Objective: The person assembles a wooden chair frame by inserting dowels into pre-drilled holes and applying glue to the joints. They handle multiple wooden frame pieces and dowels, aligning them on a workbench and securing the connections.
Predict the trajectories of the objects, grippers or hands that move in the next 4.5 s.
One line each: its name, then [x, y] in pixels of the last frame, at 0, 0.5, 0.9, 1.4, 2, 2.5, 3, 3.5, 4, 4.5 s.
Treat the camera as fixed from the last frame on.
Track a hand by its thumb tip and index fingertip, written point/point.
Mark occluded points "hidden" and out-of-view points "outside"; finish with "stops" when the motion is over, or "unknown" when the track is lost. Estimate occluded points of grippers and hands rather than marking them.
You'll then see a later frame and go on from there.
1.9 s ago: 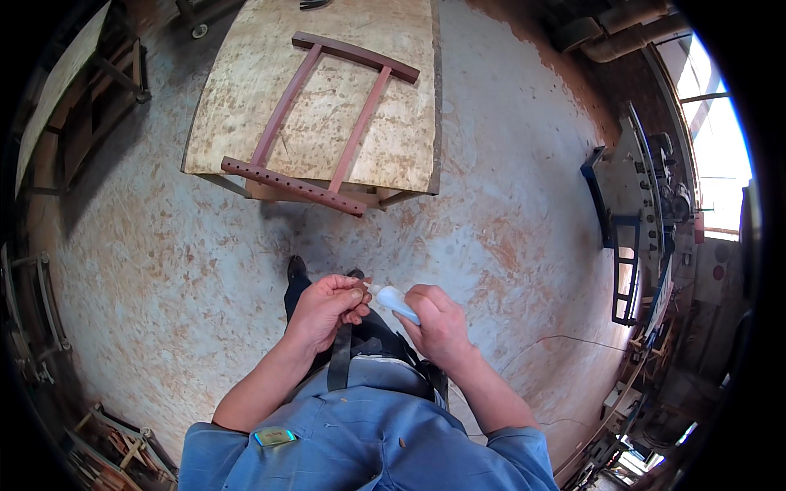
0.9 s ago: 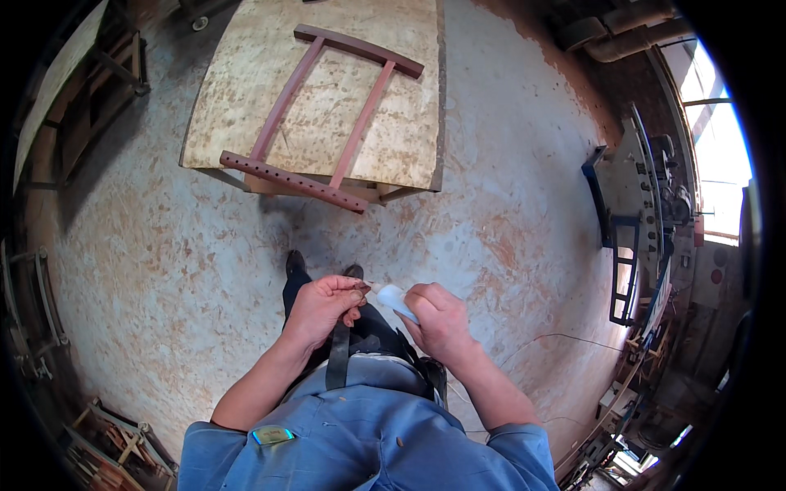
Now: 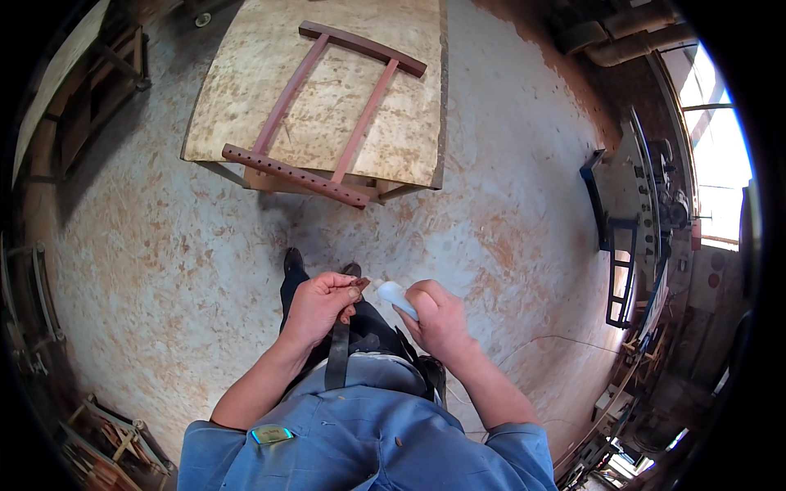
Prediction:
right hand: [398, 313]/[407, 303] [395, 314]/[404, 306] [403, 300]/[415, 289] [400, 291]/[414, 288] [395, 290]/[413, 287] [388, 309]/[399, 297] [390, 311]/[396, 298] [401, 297]/[410, 287] [393, 311]/[400, 295] [399, 304]/[406, 291]

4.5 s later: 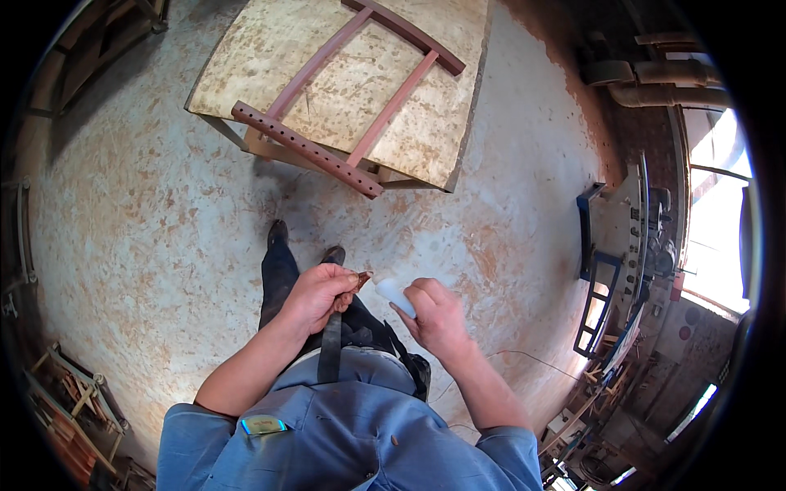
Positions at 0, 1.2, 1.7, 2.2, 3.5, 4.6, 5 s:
white plastic glue bottle: [394, 296] [399, 299] [442, 245] [456, 150] [441, 21] [442, 24] [443, 27]
small reddish wood piece: [362, 277] [370, 273] [358, 257] [342, 216] [362, 209] [368, 200] [369, 199]
left hand: [355, 276]/[357, 281] [360, 270]/[363, 275] [350, 256]/[349, 258] [338, 217]/[338, 219] [369, 215]/[366, 217] [377, 205]/[374, 207] [377, 203]/[373, 205]
right hand: [397, 306]/[407, 294] [400, 311]/[409, 296] [433, 256]/[436, 251] [453, 168]/[444, 159] [439, 23]/[437, 19] [441, 27]/[434, 22] [459, 41]/[459, 36]

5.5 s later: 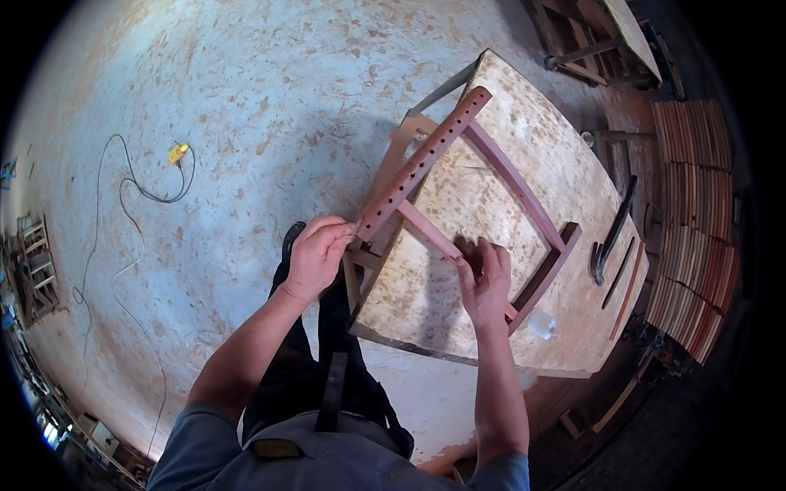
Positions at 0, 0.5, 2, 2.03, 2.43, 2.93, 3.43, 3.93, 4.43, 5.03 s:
right hand: [460, 265]/[479, 244] [447, 262]/[460, 247] stops

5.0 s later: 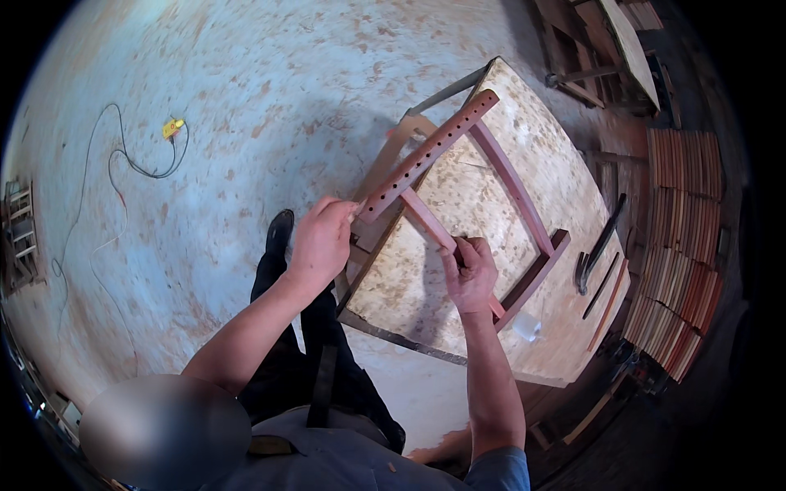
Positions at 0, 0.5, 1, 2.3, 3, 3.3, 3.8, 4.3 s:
small reddish wood piece: [360, 207] hidden hidden [381, 189] stops
left hand: [346, 218]/[354, 207] [365, 226]/[353, 206] [371, 215]/[362, 198] [368, 194]/[375, 190] [366, 191]/[374, 192] [367, 191]/[373, 190] [369, 187]/[371, 187] [370, 185]/[368, 185]

